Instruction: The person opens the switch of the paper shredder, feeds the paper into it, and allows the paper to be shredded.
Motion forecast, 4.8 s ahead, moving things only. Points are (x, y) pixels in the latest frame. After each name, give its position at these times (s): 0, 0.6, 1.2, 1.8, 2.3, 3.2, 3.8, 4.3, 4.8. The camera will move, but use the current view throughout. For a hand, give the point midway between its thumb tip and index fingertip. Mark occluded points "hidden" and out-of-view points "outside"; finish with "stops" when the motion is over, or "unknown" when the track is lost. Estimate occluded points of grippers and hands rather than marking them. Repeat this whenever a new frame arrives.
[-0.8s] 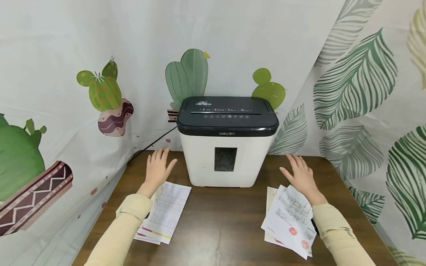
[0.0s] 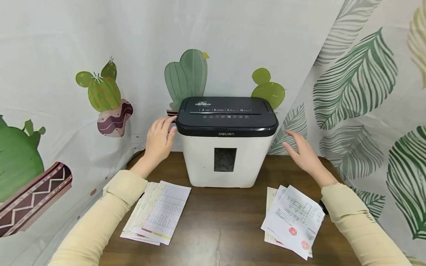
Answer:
left hand: (177, 121) (200, 104) (214, 106) (208, 105) stops
right hand: (286, 136) (269, 115) (259, 112) (259, 113) unknown

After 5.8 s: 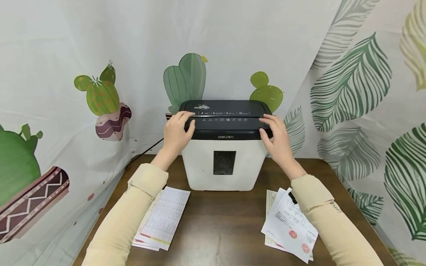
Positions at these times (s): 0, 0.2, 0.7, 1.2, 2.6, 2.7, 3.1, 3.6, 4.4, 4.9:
printed form with yellow and red stripe: (166, 217) (166, 217) (166, 217) (166, 217) (169, 219) (169, 219) (169, 219) (169, 212) (171, 209) (177, 210)
left hand: (195, 117) (195, 121) (180, 136) (176, 161) (182, 197) (182, 197) (180, 196) (179, 189) (171, 185) (167, 186)
right hand: (262, 124) (259, 129) (246, 148) (239, 168) (221, 221) (220, 221) (220, 221) (219, 221) (219, 221) (220, 216)

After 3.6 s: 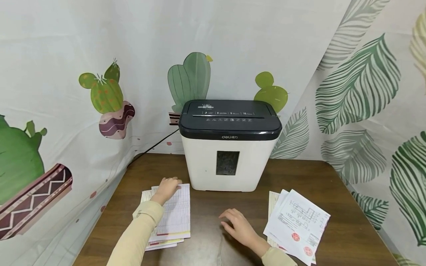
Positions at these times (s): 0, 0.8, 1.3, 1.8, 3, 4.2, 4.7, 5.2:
printed form with yellow and red stripe: (172, 212) (174, 209) (180, 210) (188, 207) (208, 210) (218, 198) (222, 191) (224, 181)
left hand: (182, 189) (173, 184) (169, 185) (170, 187) (187, 197) (197, 197) (201, 192) (200, 182)
right hand: (221, 222) (222, 222) (223, 217) (227, 210) (232, 208) (243, 198) (248, 190) (252, 182)

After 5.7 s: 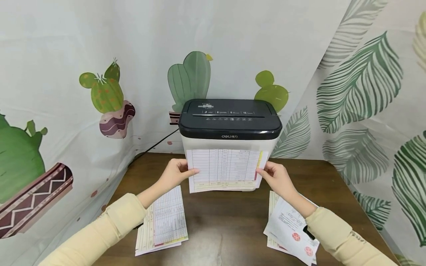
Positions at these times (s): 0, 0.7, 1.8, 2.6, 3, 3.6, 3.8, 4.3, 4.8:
printed form with yellow and red stripe: (226, 170) (226, 146) (233, 99) (232, 99) (230, 101) (231, 103) (229, 104) (228, 107) (228, 110)
left hand: (201, 169) (197, 148) (203, 98) (204, 97) (204, 100) (201, 100) (201, 103) (200, 108) (199, 111)
right hand: (258, 170) (265, 151) (273, 106) (269, 104) (267, 107) (267, 107) (268, 103) (265, 105) (264, 112)

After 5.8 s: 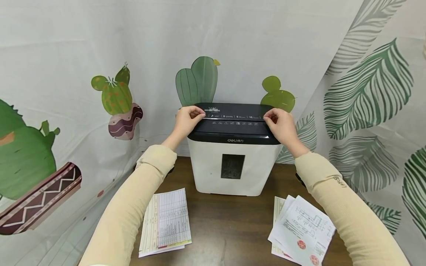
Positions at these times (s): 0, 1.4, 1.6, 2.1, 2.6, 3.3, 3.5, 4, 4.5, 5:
printed form with yellow and red stripe: (169, 220) (169, 220) (169, 220) (169, 220) (171, 220) (173, 219) (172, 218) (173, 216) (174, 214) (178, 212)
left hand: (206, 114) (183, 165) (182, 173) (180, 186) (176, 193) (172, 198) (171, 198) (168, 197) stops
right hand: (267, 117) (242, 170) (241, 176) (232, 189) (223, 204) (223, 208) (223, 208) (224, 209) (223, 211) (227, 211)

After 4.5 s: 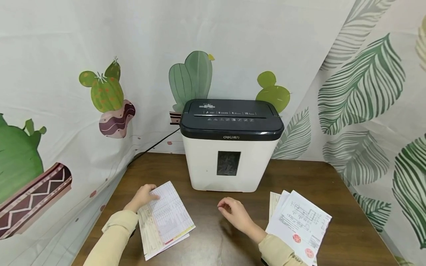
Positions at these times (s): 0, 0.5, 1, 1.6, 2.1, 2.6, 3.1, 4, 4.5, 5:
printed form with yellow and red stripe: (170, 214) (174, 211) (185, 205) (201, 197) (208, 195) (216, 189) (222, 181) (228, 150) (229, 119) (236, 97)
left hand: (159, 196) (160, 196) (168, 195) (182, 192) (189, 192) (195, 187) (198, 178) (198, 146) (198, 114) (204, 90)
right hand: (220, 209) (223, 209) (225, 203) (228, 199) (233, 197) (244, 191) (253, 184) (265, 157) (271, 130) (275, 105)

